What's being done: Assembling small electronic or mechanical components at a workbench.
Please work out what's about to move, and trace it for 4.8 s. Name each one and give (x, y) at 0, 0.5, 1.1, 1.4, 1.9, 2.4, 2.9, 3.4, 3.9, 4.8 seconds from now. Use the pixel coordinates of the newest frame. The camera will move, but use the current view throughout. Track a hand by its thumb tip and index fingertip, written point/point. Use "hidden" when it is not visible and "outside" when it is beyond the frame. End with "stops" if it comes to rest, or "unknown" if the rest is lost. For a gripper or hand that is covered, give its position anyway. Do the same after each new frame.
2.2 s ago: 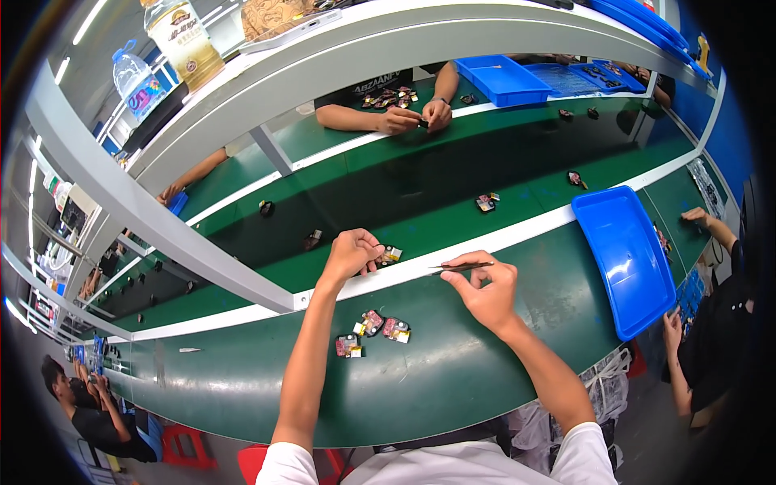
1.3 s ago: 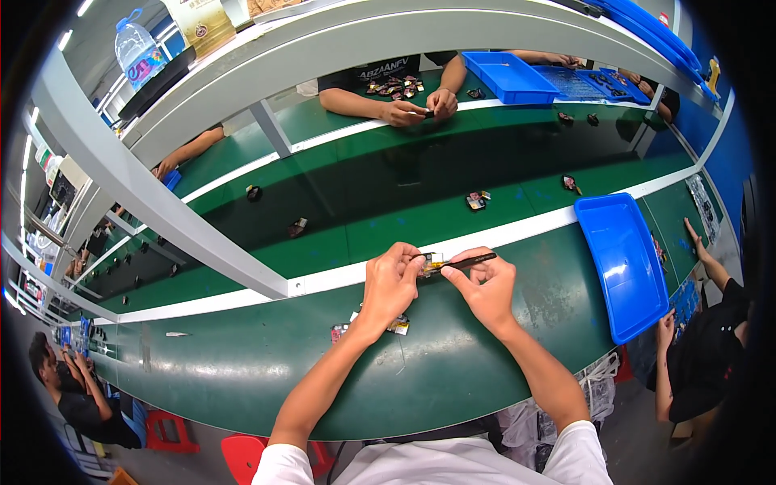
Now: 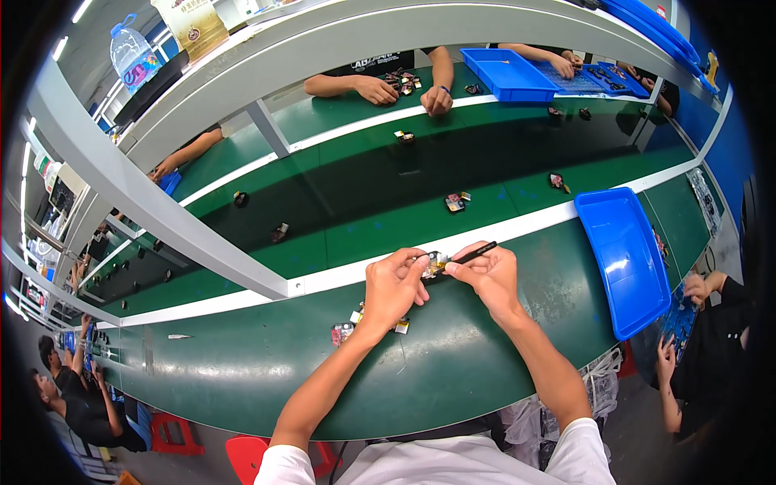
black tweezers: (470, 255) (469, 262) (472, 261) (469, 269) (463, 275) (459, 279) (455, 286) (459, 263) (454, 268) (461, 260)
small black electronic module with yellow tab: (433, 264) (430, 268) (423, 264) (417, 261) (422, 264) (424, 263) (424, 271) (315, 222) (292, 231) (292, 231)
small black electronic module with yellow tab: (456, 202) (456, 202) (456, 202) (456, 202) (456, 202) (456, 202) (456, 202) (456, 202) (401, 221) (379, 252)
left hand: (425, 259)/(425, 258) (423, 257)/(430, 261) (420, 256)/(423, 255) (419, 254)/(421, 253) (423, 259)/(424, 256) (423, 261)/(420, 255) (418, 263)/(415, 258) (300, 213)/(293, 218) (385, 215)/(381, 213) (372, 235)/(371, 239)
right hand: (451, 264)/(456, 257) (448, 270)/(456, 264) (450, 270)/(456, 264) (446, 275)/(453, 268) (443, 278)/(449, 273) (444, 278)/(448, 277) (439, 282)/(439, 283) (446, 266)/(450, 258) (442, 271)/(447, 265) (448, 265)/(455, 260)

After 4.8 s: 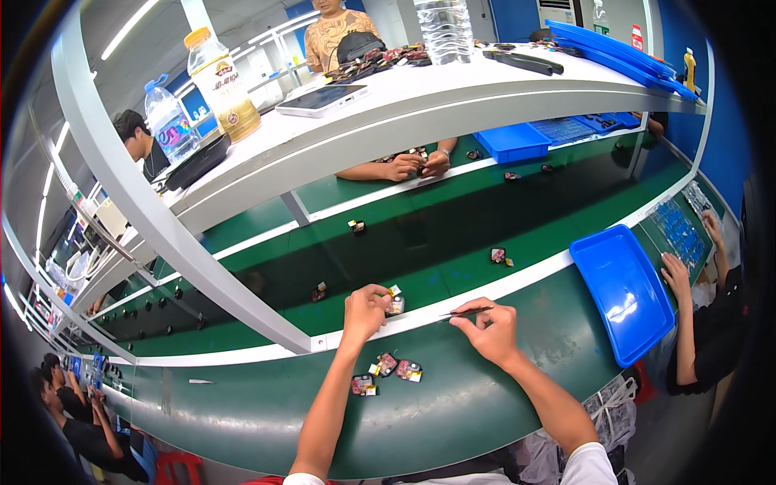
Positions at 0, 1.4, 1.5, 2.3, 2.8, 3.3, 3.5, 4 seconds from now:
small black electronic module with yellow tab: (393, 303) (428, 308) (428, 308) (433, 308) (436, 310) stops
left hand: (387, 296)/(386, 299) (429, 309)/(426, 310) (428, 310)/(427, 309) (433, 311)/(431, 308) (433, 313)/(431, 307) (433, 311)/(439, 306) stops

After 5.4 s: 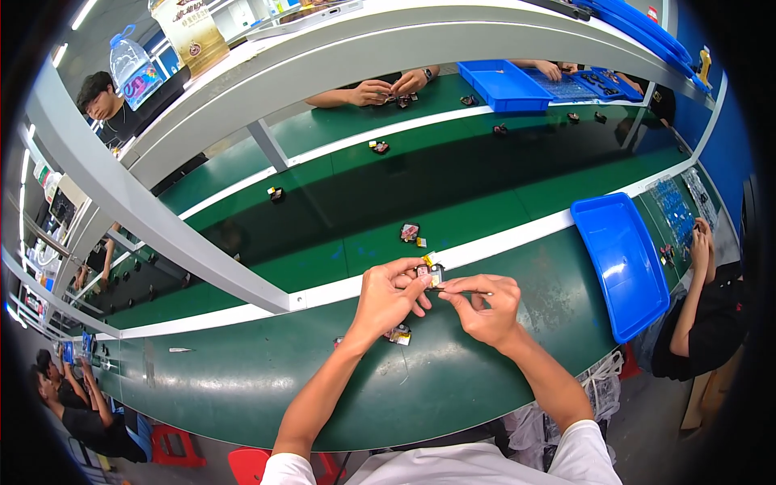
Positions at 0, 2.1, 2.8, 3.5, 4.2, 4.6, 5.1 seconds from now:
black tweezers: (464, 291) (473, 261) (467, 274) (469, 270) (481, 261) (482, 260) (477, 268)
small black electronic module with yellow tab: (429, 274) (278, 252) stops
small black electronic module with yellow tab: (411, 233) (402, 265) (424, 273) (429, 274) (435, 271) stops
left hand: (428, 277)/(427, 264) (397, 257)/(397, 255) (416, 268)/(414, 268) (425, 269)/(420, 265) (424, 265)/(426, 261) (426, 259)/(432, 257) (424, 262)/(432, 258)
right hand: (448, 291)/(453, 291) (454, 269)/(462, 261) (448, 279)/(456, 273) (449, 276)/(456, 270) (459, 267)/(467, 260) (460, 266)/(469, 260) (455, 276)/(459, 272)

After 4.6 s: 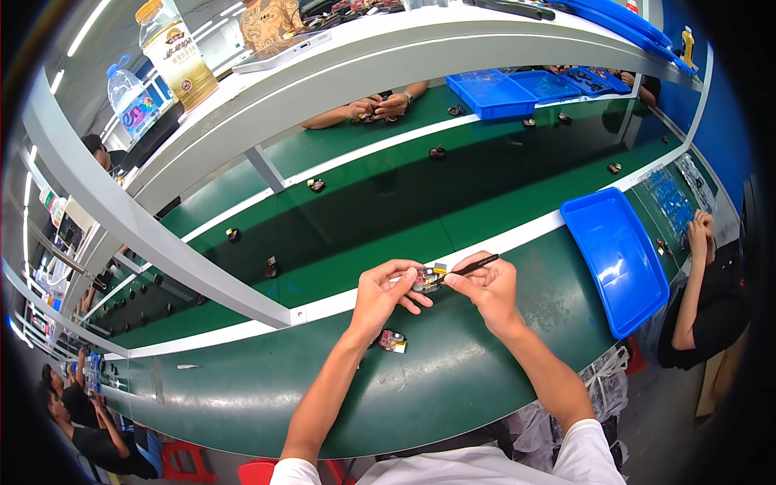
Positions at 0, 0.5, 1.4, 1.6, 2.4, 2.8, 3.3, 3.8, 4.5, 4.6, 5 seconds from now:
black tweezers: (470, 267) (466, 275) (467, 279) (467, 276) (462, 291) (459, 296) (464, 267) (464, 268) (467, 261) (469, 263) (468, 270)
small black electronic module with yellow tab: (428, 279) (425, 281) (424, 280) (421, 277) (420, 279) (427, 283) (353, 248) (311, 271) stops
small black electronic module with yellow tab: (393, 342) (393, 342) (393, 342) (393, 342) (393, 342) (393, 342) (393, 342) (393, 342) (397, 318) (402, 298) (421, 274)
left hand: (415, 270)/(423, 268) (414, 273)/(423, 268) (420, 278)/(425, 270) (417, 275)/(420, 268) (420, 277)/(422, 272) (420, 278)/(420, 271) (352, 241)/(352, 241) (372, 329)/(375, 320) (390, 311)/(385, 307) (395, 290)/(391, 289) (414, 272)/(412, 266)
right hand: (449, 275)/(457, 268) (444, 284)/(449, 280) (444, 287)/(450, 282) (445, 284)/(452, 278) (440, 293)/(445, 291) (439, 295)/(443, 294) (450, 271)/(455, 269) (451, 273)/(456, 265) (452, 268)/(459, 259) (453, 269)/(461, 262) (448, 278)/(455, 270)

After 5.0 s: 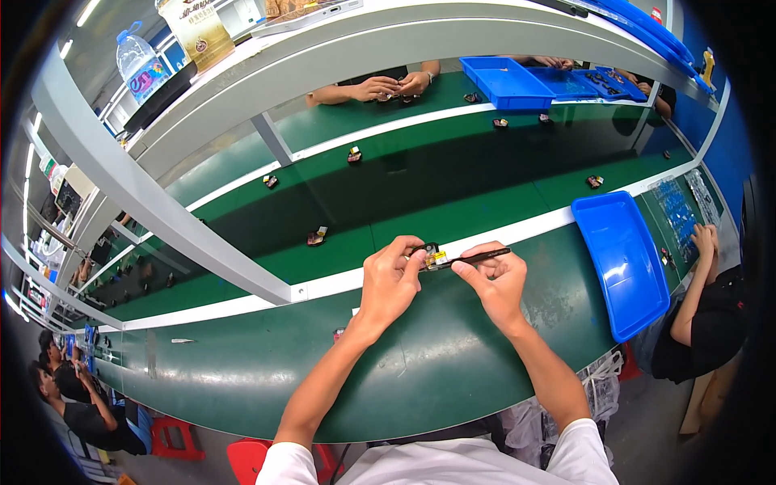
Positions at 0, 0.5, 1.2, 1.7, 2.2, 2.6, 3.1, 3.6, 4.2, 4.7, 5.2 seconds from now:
black tweezers: (478, 257) (476, 258) (473, 257) (476, 262) (476, 263) (475, 264) (475, 266) (469, 274) (462, 284) (465, 260) (468, 258)
small black electronic module with yellow tab: (432, 257) (434, 261) (439, 263) (437, 264) (438, 263) (437, 264) (436, 264) (432, 265) (434, 265) (387, 227) (296, 234)
left hand: (422, 255)/(420, 249) (427, 259)/(424, 252) (430, 262)/(428, 253) (425, 256)/(430, 255) (426, 256)/(430, 252) (427, 257)/(430, 256) (424, 258)/(428, 257) (422, 258)/(425, 257) (430, 264)/(428, 260) (380, 222)/(379, 219) (359, 303)/(353, 305)
right hand: (456, 264)/(464, 256) (453, 266)/(462, 257) (457, 265)/(461, 261) (454, 269)/(460, 263) (452, 271)/(458, 265) (452, 272)/(459, 266) (453, 273)/(459, 266) (448, 279)/(456, 273) (447, 283)/(450, 283) (456, 261)/(460, 257) (457, 258)/(463, 250)

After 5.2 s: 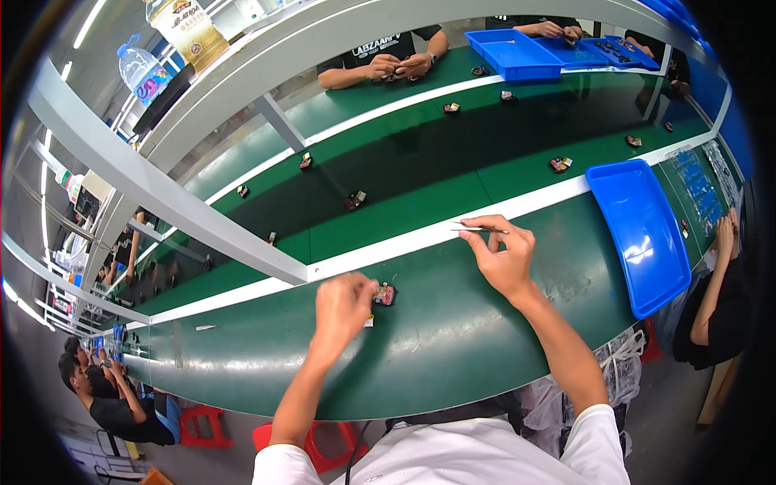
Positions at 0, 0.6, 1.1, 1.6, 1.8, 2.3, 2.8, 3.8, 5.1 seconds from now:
small black electronic module with yellow tab: (384, 295) (388, 271) (389, 272) (406, 245) (428, 235) (431, 237) (434, 239) (438, 237) (442, 243)
left hand: (371, 280)/(365, 282) (380, 259)/(376, 265) (384, 270)/(375, 272) (407, 239)/(401, 243) (426, 232)/(419, 236) (430, 233)/(422, 233) (432, 236)/(426, 236) (435, 232)/(439, 228) (436, 235)/(446, 231)
right hand: (466, 230)/(470, 221) (462, 238)/(465, 227) (460, 239)/(463, 228) (473, 226)/(480, 220) (470, 233)/(476, 227) (462, 246)/(471, 235) (461, 246)/(468, 237) (466, 240)/(473, 231) (465, 245)/(475, 236)

